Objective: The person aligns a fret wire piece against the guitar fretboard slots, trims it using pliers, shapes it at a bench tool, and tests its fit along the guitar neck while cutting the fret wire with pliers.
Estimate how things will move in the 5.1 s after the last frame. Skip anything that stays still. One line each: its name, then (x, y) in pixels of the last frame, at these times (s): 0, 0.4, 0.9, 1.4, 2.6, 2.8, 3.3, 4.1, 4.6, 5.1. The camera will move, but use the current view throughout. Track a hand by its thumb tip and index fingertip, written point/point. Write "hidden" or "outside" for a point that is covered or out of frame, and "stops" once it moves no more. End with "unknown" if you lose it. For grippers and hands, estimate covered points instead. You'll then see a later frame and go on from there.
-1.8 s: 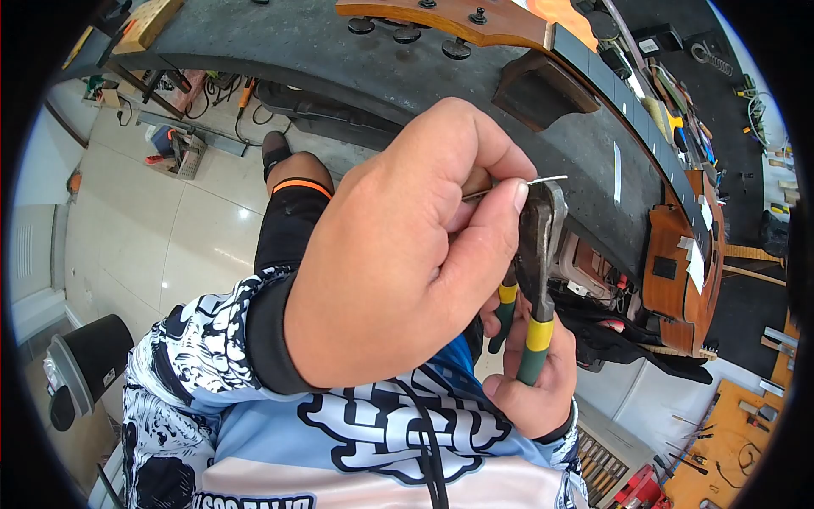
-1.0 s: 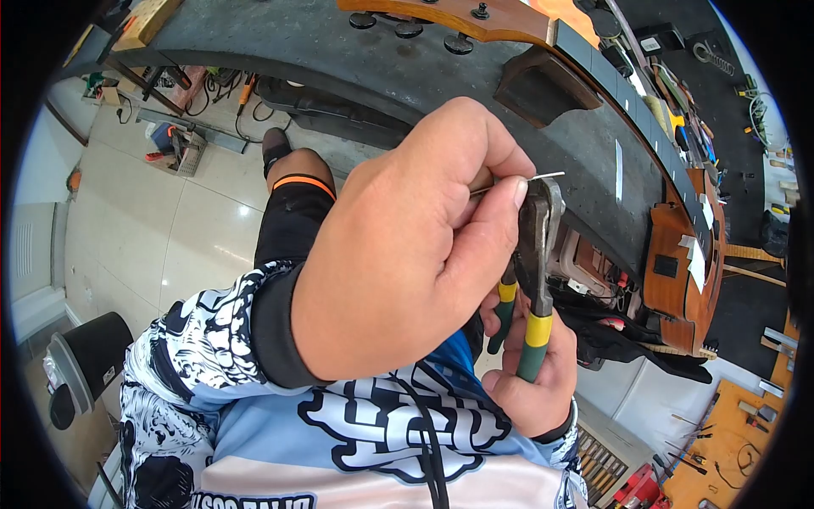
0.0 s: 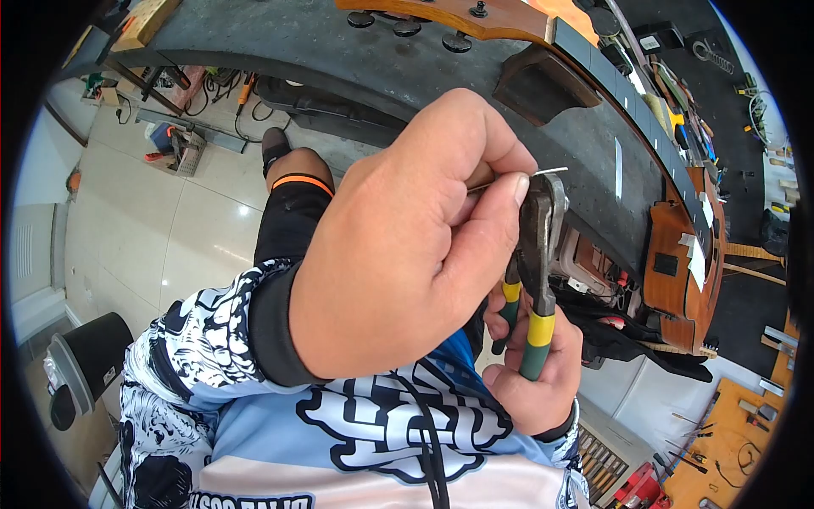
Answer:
thin silver fret wire piece: (512, 164) (507, 154) (523, 168) (521, 171) (519, 167) (518, 168) (512, 168) (508, 166) (507, 169) (485, 149)
pliers with green and yellow handles: (533, 274) (533, 266) (533, 266) (534, 272) (533, 267) (532, 268) (530, 268) (527, 265) (527, 268) (521, 261)
right hand: (493, 376)/(504, 267) (496, 351)/(515, 254) (493, 368)/(508, 258) (493, 378)/(507, 253) (497, 377)/(500, 264) (496, 378)/(500, 265) (500, 386)/(512, 244) (491, 375)/(498, 262) (491, 372)/(504, 272) (487, 356)/(486, 281)

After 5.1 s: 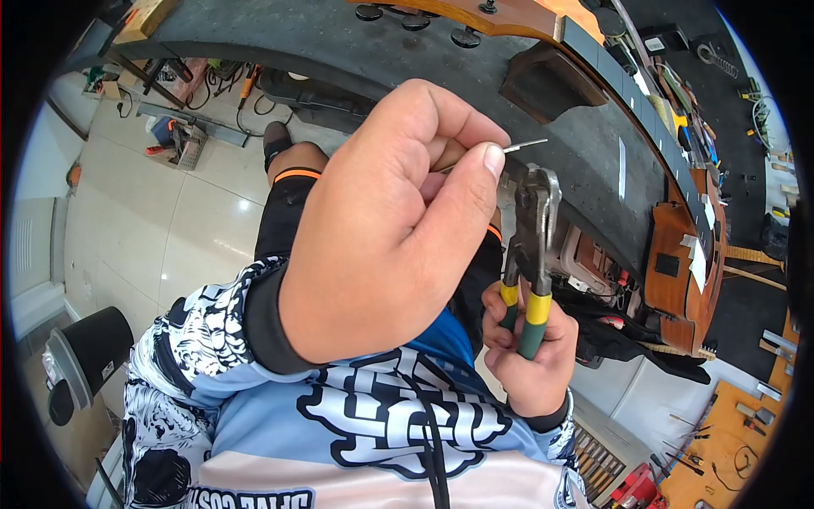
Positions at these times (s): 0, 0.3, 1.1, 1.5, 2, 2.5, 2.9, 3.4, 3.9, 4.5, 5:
thin silver fret wire piece: (502, 150) (519, 151) (532, 157) (530, 171) (530, 186) (528, 187) (529, 185) (531, 184) (528, 183) (530, 185) (495, 119)
pliers with green and yellow handles: (529, 261) (531, 264) (542, 269) (540, 271) (536, 281) (535, 281) (535, 280) (536, 279) (532, 277) (534, 279) (505, 274)
left hand: (497, 160)/(499, 143) (495, 143)/(523, 160) (503, 141)/(543, 169) (518, 165)/(526, 171) (512, 199)/(517, 174) (506, 207)/(514, 174) (507, 205)/(515, 178) (507, 204)/(517, 178) (496, 203)/(509, 182) (495, 201)/(511, 180) (464, 112)/(493, 123)
right hand: (493, 355)/(494, 281) (496, 367)/(508, 252) (504, 374)/(519, 252) (501, 376)/(521, 255) (497, 377)/(508, 270) (498, 380)/(508, 265) (491, 379)/(509, 274) (495, 382)/(508, 271) (494, 375)/(508, 285) (494, 373)/(506, 292) (484, 348)/(496, 262)

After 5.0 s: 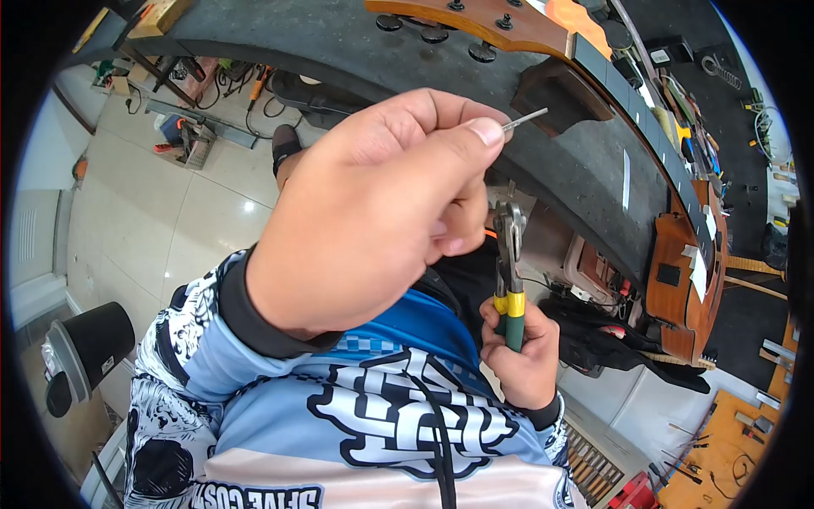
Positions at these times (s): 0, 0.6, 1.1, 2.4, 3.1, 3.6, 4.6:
thin silver fret wire piece: (506, 127) (514, 117) (533, 175) (533, 193) (526, 182) stops
pliers with green and yellow handles: (510, 277) (502, 279) (548, 290) (539, 287) (534, 280) stops
left hand: (479, 120)/(504, 131) (468, 106)/(533, 132) (522, 172)/(527, 168) (505, 209)/(524, 178) (493, 200)/(510, 174) stops
right hand: (488, 350)/(501, 266) (481, 351)/(493, 266) (501, 381)/(520, 278) (495, 389)/(512, 271) (503, 392)/(514, 261) (487, 390)/(511, 276) (488, 367)/(501, 286)

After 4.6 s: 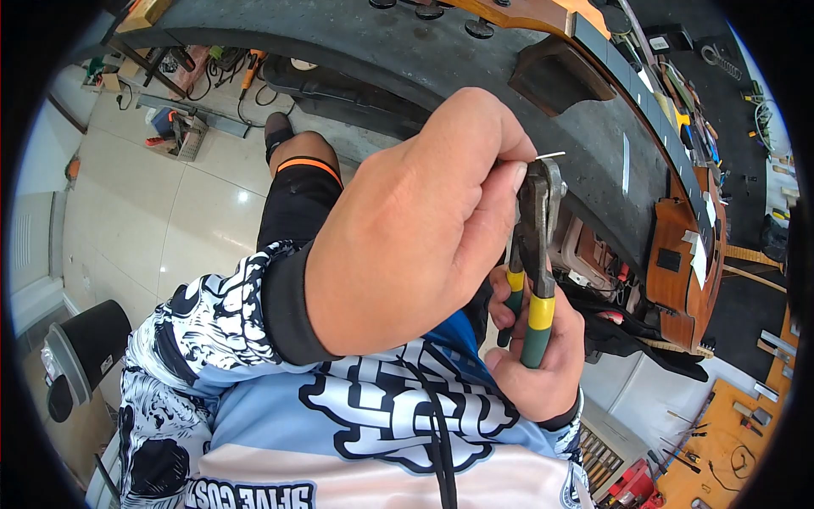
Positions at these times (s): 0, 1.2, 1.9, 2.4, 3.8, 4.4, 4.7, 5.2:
thin silver fret wire piece: (533, 159) (504, 64) (535, 108) (587, 241) (681, 141) (677, 129) stops
pliers with green and yellow handles: (533, 261) (484, 273) (573, 246) (680, 235) (678, 211) (687, 207) (682, 205) (676, 202)
left hand: (495, 176)/(516, 153) (449, 54)/(531, 76) (521, 100)/(527, 108) (575, 239)/(569, 233) (691, 122)/(667, 119) (684, 108)/(652, 95) (683, 103)/(650, 91) (676, 97)/(643, 81)
right hand: (491, 353)/(502, 268) (468, 336)/(473, 254) (518, 295)/(562, 224) (600, 254)/(656, 202) (671, 177)/(716, 168) (668, 168)/(699, 164) (671, 165)/(689, 164) (662, 165)/(688, 159)

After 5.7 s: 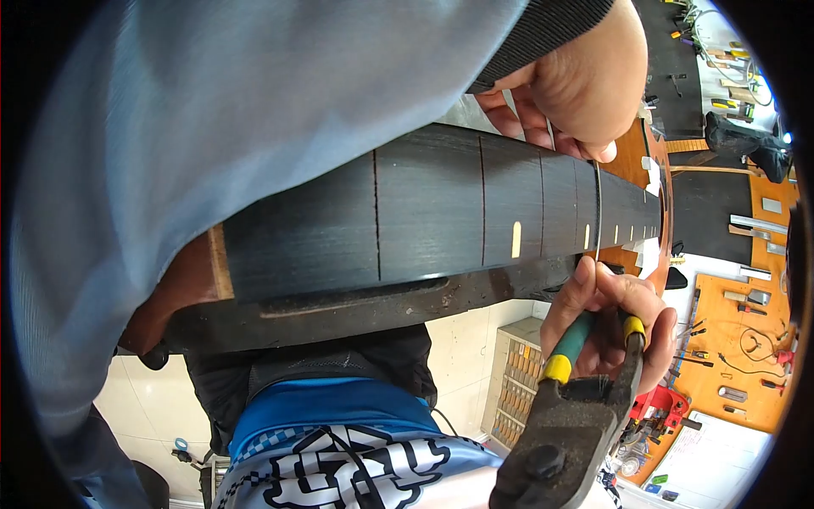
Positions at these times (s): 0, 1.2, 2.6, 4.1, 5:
thin silver fret wire piece: (599, 210) (601, 214) (654, 303) hidden hidden
pliers with green and yellow handles: (582, 401) (563, 344) (532, 294) hidden hidden
left hand: (617, 119)/(535, 87) (601, 167)/(554, 127) (605, 332)/(650, 326) unknown
right hand: (572, 266)/(652, 290) (563, 271)/(659, 297) (498, 342)/(555, 290) unknown

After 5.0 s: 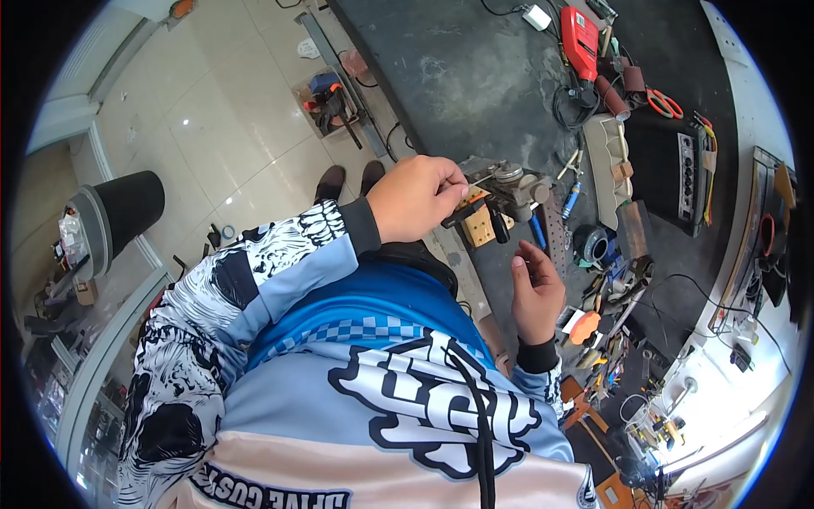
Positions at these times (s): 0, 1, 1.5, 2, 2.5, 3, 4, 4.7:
thin silver fret wire piece: (476, 182) (482, 182) (489, 178) (503, 169) (526, 166) (535, 158) (488, 178) (488, 178)
fret bender's black crank handle: (500, 227) (520, 226) (538, 221) (577, 238) (534, 267) (504, 264) (541, 206) (552, 206)
left hand: (464, 190)/(460, 192) (472, 190)/(466, 194) (477, 186)/(469, 189) (483, 173)/(476, 178) (532, 164)/(524, 157) (529, 162)/(523, 155) (484, 190)/(472, 189) (478, 188)/(470, 189)
right hand: (516, 261)/(523, 244) (504, 217)/(510, 218) (528, 209)/(530, 202) (571, 235)/(572, 221) (528, 272)/(539, 256) (500, 271)/(509, 256) (530, 209)/(526, 206) (542, 206)/(536, 201)

